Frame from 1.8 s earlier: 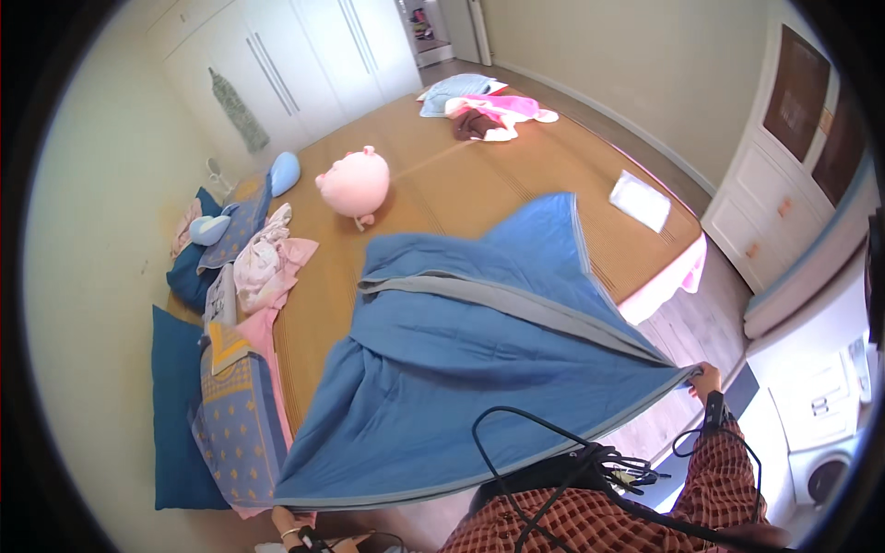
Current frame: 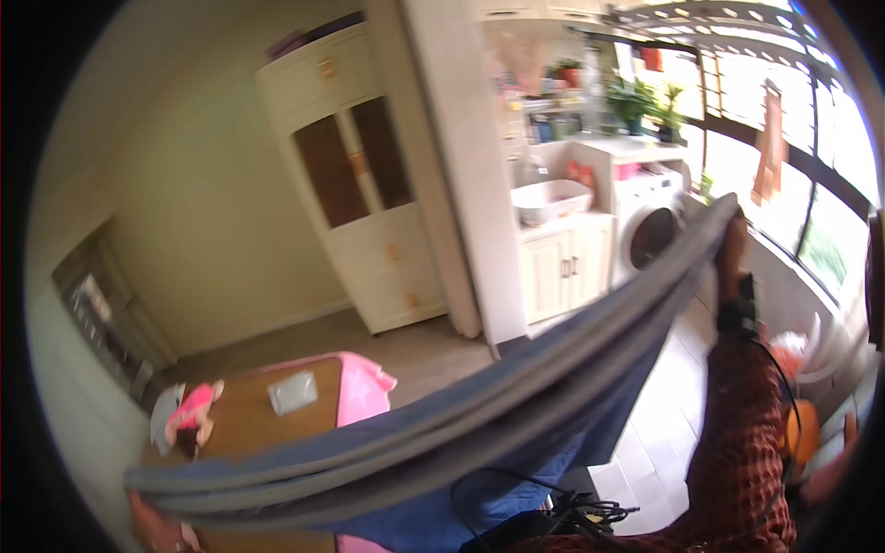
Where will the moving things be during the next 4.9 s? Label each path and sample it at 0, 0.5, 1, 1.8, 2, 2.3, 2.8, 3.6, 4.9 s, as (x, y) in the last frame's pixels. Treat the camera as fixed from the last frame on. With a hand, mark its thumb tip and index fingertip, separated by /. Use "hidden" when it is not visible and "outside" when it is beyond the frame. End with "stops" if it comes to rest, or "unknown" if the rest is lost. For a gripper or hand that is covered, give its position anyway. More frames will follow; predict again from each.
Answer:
blue quilt with gray trim: (477, 442) (463, 485) (161, 388) outside outside outside outside (132, 507) (83, 463)
left hand: (140, 477)/(149, 462) (268, 466)/(278, 459) unknown

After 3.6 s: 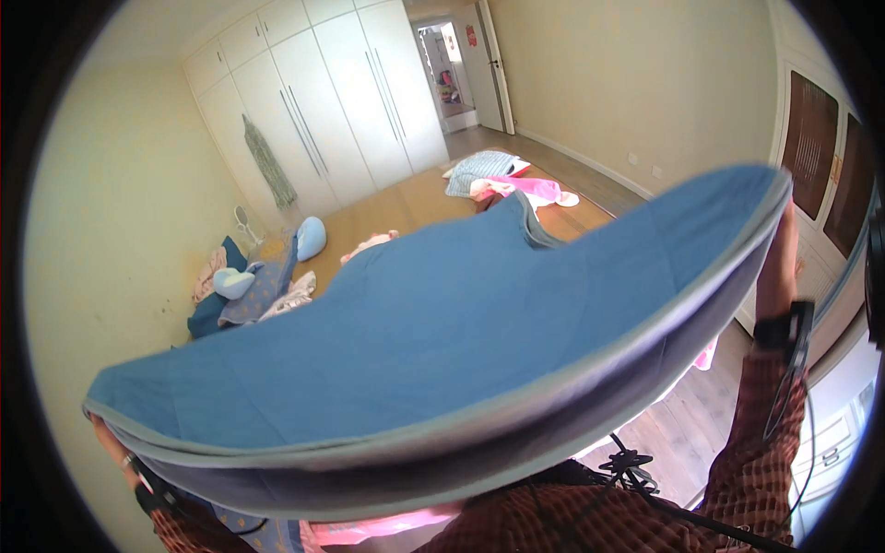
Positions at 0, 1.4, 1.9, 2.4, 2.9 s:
blue quilt with gray trim: (442, 346) (365, 189) (498, 374) (498, 396) (453, 355)
left hand: (95, 398)/(106, 390) (70, 328)/(76, 314) (123, 451)/(137, 436) (234, 499)/(243, 494) (250, 363)/(254, 358)
right hand: (784, 185)/(765, 170) outside (775, 217)/(753, 193) (706, 337)/(705, 330) (623, 225)/(630, 216)

